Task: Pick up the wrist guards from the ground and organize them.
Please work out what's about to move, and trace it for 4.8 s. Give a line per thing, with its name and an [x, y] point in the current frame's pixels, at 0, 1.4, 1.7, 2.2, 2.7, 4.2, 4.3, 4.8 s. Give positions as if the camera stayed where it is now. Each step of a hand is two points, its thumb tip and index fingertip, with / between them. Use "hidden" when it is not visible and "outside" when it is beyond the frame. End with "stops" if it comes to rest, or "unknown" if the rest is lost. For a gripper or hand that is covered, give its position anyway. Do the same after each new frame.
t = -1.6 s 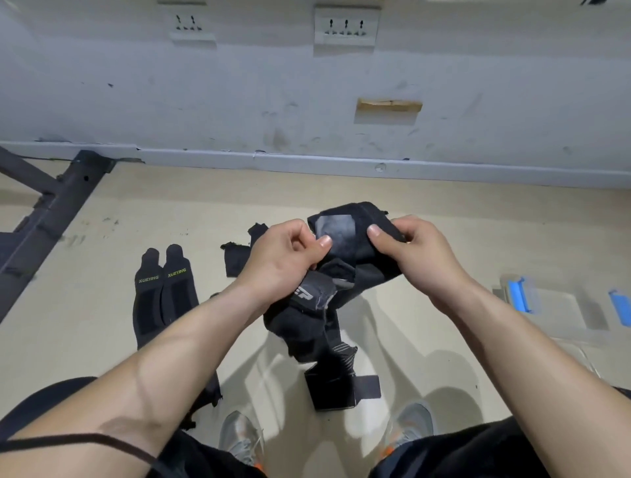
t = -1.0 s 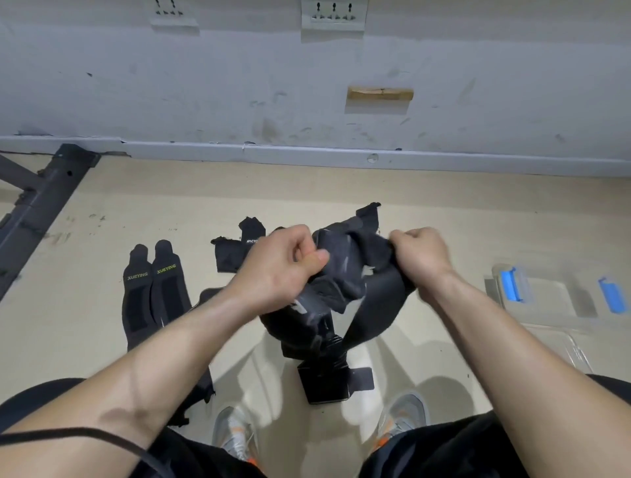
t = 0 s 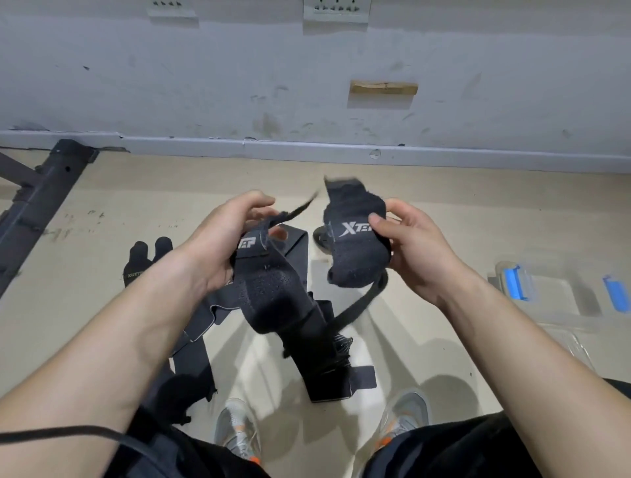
black XTEP wrist wrap: [355, 241] [333, 255] [336, 258] [329, 252] [319, 245] [368, 229] [368, 227] [341, 235]
black XTEP wrist wrap: [268, 286] [295, 281] [297, 310] [299, 303] hidden hidden hidden hidden
left hand: [276, 198]/[286, 218] [317, 216]/[331, 200] [310, 203]/[336, 205] [314, 207]/[326, 206] [299, 184]/[310, 178] [331, 312]/[316, 314] [326, 308]/[307, 311] [343, 259]/[346, 245]
right hand: [367, 219]/[363, 215] [341, 218]/[344, 216] [343, 222]/[350, 222] [331, 221]/[325, 231] [323, 237]/[311, 226] [392, 169]/[380, 170] [392, 167]/[379, 168] [348, 194]/[340, 185]

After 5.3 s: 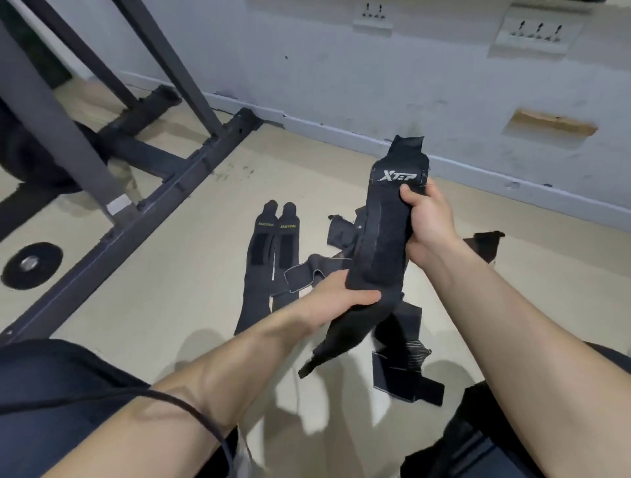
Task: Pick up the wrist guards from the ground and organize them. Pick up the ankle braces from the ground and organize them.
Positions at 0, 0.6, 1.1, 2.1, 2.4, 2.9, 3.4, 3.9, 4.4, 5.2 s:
black XTEP wrist wrap: [380, 256] [269, 250] [218, 259] [230, 270] stops
black wrap with grey edging and striped end: [314, 271] [314, 271] [314, 271] [314, 271] [314, 271] [314, 271] [314, 271] [333, 261] [352, 290] [341, 294]
left hand: [379, 293]/[384, 281] [268, 300]/[273, 301] [211, 295]/[212, 290] [247, 256]/[239, 244] [249, 248]/[238, 237] [311, 269]/[311, 266] [356, 283]/[360, 257] [358, 285]/[362, 285] [362, 264]/[362, 266] [335, 261]/[339, 266]
right hand: [398, 190]/[393, 178] [284, 193]/[278, 185] [234, 205]/[241, 210] [250, 270]/[253, 253] [254, 265]/[254, 248] [343, 287]/[344, 281] [379, 293]/[377, 284] [393, 292]/[389, 279] [374, 275]/[371, 278] [400, 262]/[392, 271]

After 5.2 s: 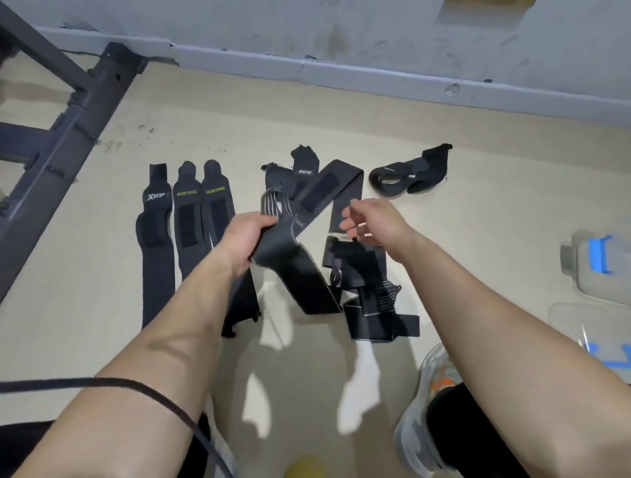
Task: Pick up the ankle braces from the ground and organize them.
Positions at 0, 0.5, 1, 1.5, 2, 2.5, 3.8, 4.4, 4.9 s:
black wrap with grey edging and striped end: [291, 261] [299, 299] [305, 302] [307, 299] [303, 281] [275, 272] [284, 274] [265, 203] [271, 166]
black wrap with grey edging and striped end: [375, 315] [375, 315] [375, 315] [352, 295] [345, 291] [339, 272] [356, 257] [450, 148] [334, 152]
black wrap with white and yellow logo: [355, 264] [347, 256] [355, 227] [355, 227] [355, 227] [355, 227] [358, 222] [394, 278] [333, 293]
left hand: [276, 222]/[282, 227] [302, 279]/[303, 278] [309, 284]/[312, 285] [309, 280]/[314, 282] [302, 245]/[311, 255] [314, 303]/[312, 296] [296, 257]/[288, 257] [227, 67]/[211, 75] [243, 77]/[224, 90]
right hand: [353, 204]/[345, 217] [356, 263]/[377, 246] [394, 244]/[387, 247] [349, 324]/[366, 314] [339, 319]/[344, 320] [350, 268]/[343, 266] [351, 227]/[364, 234] [465, 24]/[477, 42] [358, 76]/[375, 91]

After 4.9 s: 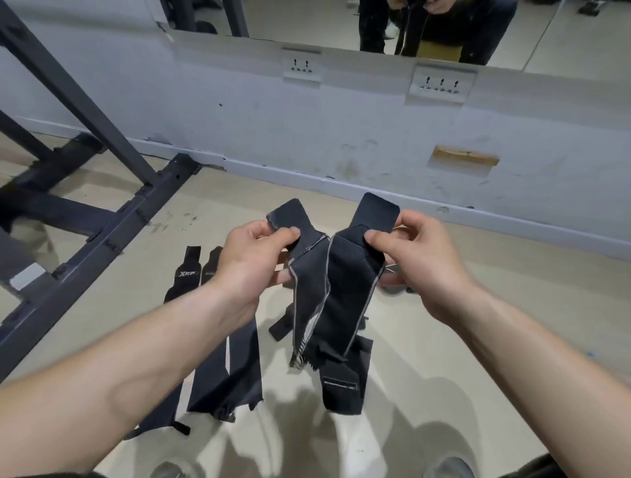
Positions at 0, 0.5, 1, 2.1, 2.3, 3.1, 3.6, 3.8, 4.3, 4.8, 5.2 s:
black wrap with grey edging and striped end: [308, 281] [321, 263] [313, 270] [325, 278] [317, 261] [299, 263] [295, 253] [294, 287] [291, 301] [282, 294] [274, 307]
black wrap with grey edging and striped end: [352, 281] [342, 263] [353, 271] [345, 290] [338, 274] [324, 267] [304, 268] [296, 297] [289, 306] [279, 293] [269, 303]
black wrap with white and yellow logo: [345, 379] [339, 366] [343, 367] [345, 369] [343, 361] [380, 353] [388, 379] stops
left hand: [299, 228]/[288, 238] [331, 224]/[330, 232] [320, 234]/[318, 213] [329, 233]/[338, 244] [310, 201]/[331, 219] [263, 181]/[283, 192] [297, 203]/[311, 215] [291, 218]/[301, 227] [282, 271]/[276, 283] [288, 343]/[288, 344] [272, 354]/[268, 344]
right hand: [369, 235]/[378, 243] [343, 233]/[346, 239] [358, 227]/[369, 235] [356, 222]/[360, 235] [366, 259]/[346, 256] [400, 346]/[401, 348] [361, 269]/[355, 265] [321, 222]/[296, 242] [284, 264]/[280, 268] [275, 231]/[271, 233] [267, 254]/[261, 250]

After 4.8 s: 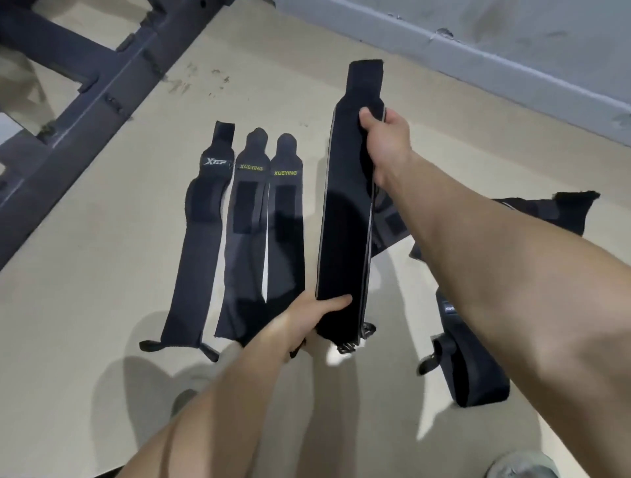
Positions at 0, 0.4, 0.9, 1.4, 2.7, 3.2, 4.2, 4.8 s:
black wrap with grey edging and striped end: [347, 217] [324, 225] stops
black wrap with grey edging and striped end: [353, 222] [326, 227] hidden hidden hidden hidden hidden hidden
black INCYO wrap: hidden [383, 176] [383, 176] [383, 176] [424, 226] [435, 228] outside outside
black INCYO wrap: [552, 210] [552, 210] [552, 210] [552, 210] [540, 216] [526, 215] outside [630, 301]
dark wrap with grey lettering: [389, 225] [389, 225] [420, 218] [472, 235] [468, 253] stops
left hand: [356, 298]/[350, 292] [323, 295]/[319, 280] [322, 306]/[310, 286] [349, 275]/[346, 262] [436, 202]/[431, 198] [444, 200]/[445, 203] unknown
right hand: [360, 114]/[353, 118] [330, 152]/[321, 145] [360, 259]/[355, 241] [420, 271]/[420, 263] [522, 217]/[519, 207] [529, 204]/[539, 200] unknown

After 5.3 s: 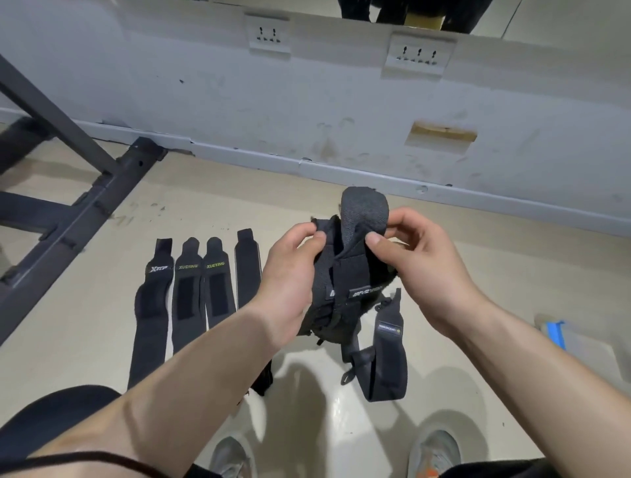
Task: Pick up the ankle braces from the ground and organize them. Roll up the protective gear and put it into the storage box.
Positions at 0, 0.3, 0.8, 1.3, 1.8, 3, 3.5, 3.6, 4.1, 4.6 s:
black INCYO wrap: [321, 286] [314, 296] [342, 315] [356, 312] [342, 327] [292, 280] hidden hidden hidden hidden
black INCYO wrap: [357, 271] [350, 280] [359, 302] [353, 303] [343, 317] [296, 279] [282, 288] stops
left hand: [324, 230]/[330, 227] [324, 240]/[337, 235] [336, 245]/[361, 242] [340, 241]/[353, 250] [306, 221]/[326, 227] [299, 329]/[301, 330] [286, 333]/[287, 327] [287, 335]/[284, 329] [281, 364]/[281, 359] [330, 329]/[339, 320]
right hand: [366, 235]/[365, 229] [357, 240]/[360, 236] [361, 252]/[370, 247] [353, 257]/[357, 268] [336, 276]/[333, 285] [296, 216]/[292, 220] [287, 250]/[297, 240] [289, 280]/[290, 266] [305, 345]/[299, 333] [398, 332]/[401, 326]

